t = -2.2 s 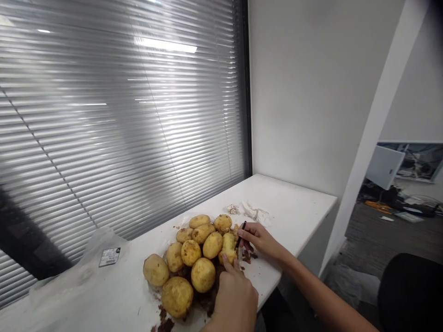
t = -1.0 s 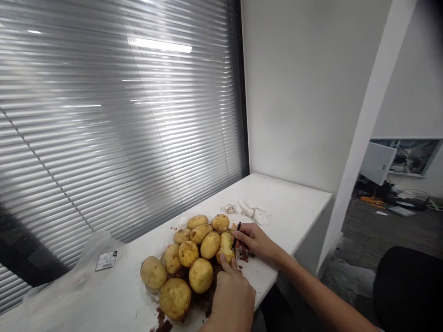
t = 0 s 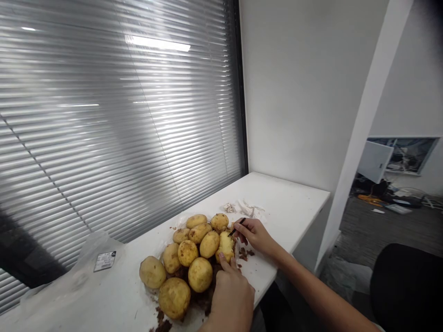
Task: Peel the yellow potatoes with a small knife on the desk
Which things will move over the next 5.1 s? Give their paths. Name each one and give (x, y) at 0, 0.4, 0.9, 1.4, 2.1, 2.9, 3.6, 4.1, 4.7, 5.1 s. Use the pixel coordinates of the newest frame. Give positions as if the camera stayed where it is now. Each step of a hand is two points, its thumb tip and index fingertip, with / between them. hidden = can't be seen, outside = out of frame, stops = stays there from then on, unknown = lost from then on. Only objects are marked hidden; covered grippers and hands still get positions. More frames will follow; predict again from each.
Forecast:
small black knife: (237, 227) (238, 228) (237, 228) (237, 231) (237, 244) (238, 238) (240, 235) (240, 240) (238, 238) (239, 231)
left hand: (242, 286)/(240, 267) (243, 286)/(241, 266) (243, 286)/(241, 266) (245, 288)/(242, 267) (246, 288)/(242, 268) (245, 288)/(243, 267) (246, 289)/(243, 267) (245, 289)/(243, 267) (247, 289)/(244, 268) (249, 292)/(247, 273)
right hand: (233, 226)/(235, 237) (232, 226)/(236, 238) (233, 226)/(234, 237) (233, 228)/(235, 239) (238, 243)/(237, 248) (239, 239)/(239, 245) (242, 235)/(242, 243) (242, 241)/(243, 248) (238, 239)/(241, 246) (238, 233)/(241, 241)

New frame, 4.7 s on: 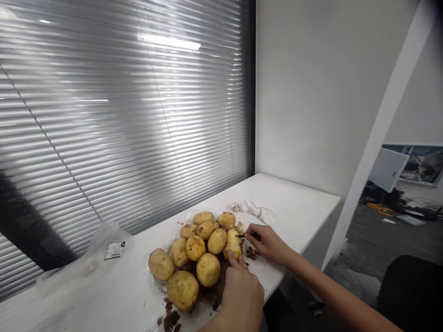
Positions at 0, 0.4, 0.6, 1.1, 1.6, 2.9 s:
left hand: (253, 287)/(251, 267) (257, 290)/(254, 271) (255, 287)/(253, 270) (257, 291)/(256, 278) (258, 291)/(256, 280) (258, 284)/(252, 267)

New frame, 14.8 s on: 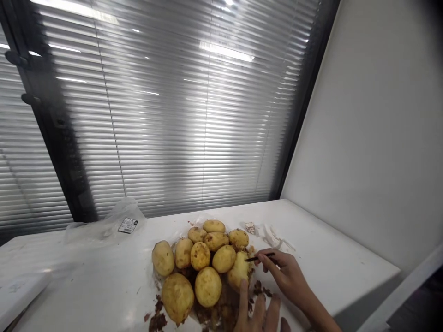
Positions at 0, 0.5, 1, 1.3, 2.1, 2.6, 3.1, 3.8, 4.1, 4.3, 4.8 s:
small black knife: (260, 257) (253, 259) (254, 257) (252, 259) (244, 249) (242, 249) (252, 250) (259, 260) (257, 264) (255, 263) (256, 267)
left hand: (284, 315)/(279, 303) (282, 315)/(278, 309) (283, 319)/(281, 323) (282, 319)/(281, 324) (285, 323)/(279, 321) (283, 320)/(277, 321) outside/(278, 319) outside/(279, 318) outside/(281, 318) stops
right hand: (257, 257)/(254, 266) (253, 253)/(250, 263) (252, 248)/(249, 258) (251, 246)/(250, 257) (242, 243)/(240, 256) (242, 243)/(242, 256) (249, 245)/(248, 256) (256, 254)/(255, 264) (255, 258)/(255, 270) stops

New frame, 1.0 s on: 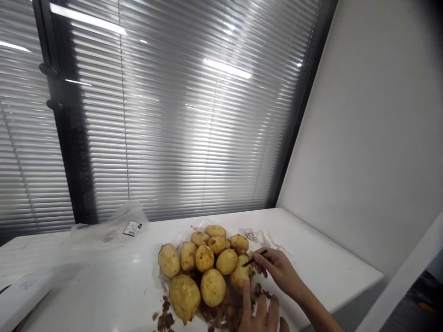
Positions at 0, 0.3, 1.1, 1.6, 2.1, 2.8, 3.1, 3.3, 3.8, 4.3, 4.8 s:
small black knife: (255, 258) (253, 260) (245, 251) (244, 250) (252, 251) (259, 260) (257, 263) (256, 263) (257, 267) (255, 264) (262, 266)
left hand: (281, 315)/(279, 318) (280, 314)/(279, 319) (282, 319)/(277, 318) (281, 316)/(275, 317) outside/(275, 317) outside/(277, 316) outside/(279, 316) outside/(278, 316) outside/(281, 314) outside/(279, 316) outside/(280, 316)
right hand: (253, 249)/(249, 260) (252, 247)/(251, 259) (244, 244)/(241, 257) (244, 244)/(243, 257) (250, 245)/(249, 257) (257, 254)/(255, 264) (256, 258)/(255, 270) (255, 257)/(255, 270) (256, 256)/(256, 269) (253, 254)/(254, 267) (258, 257)/(257, 271)

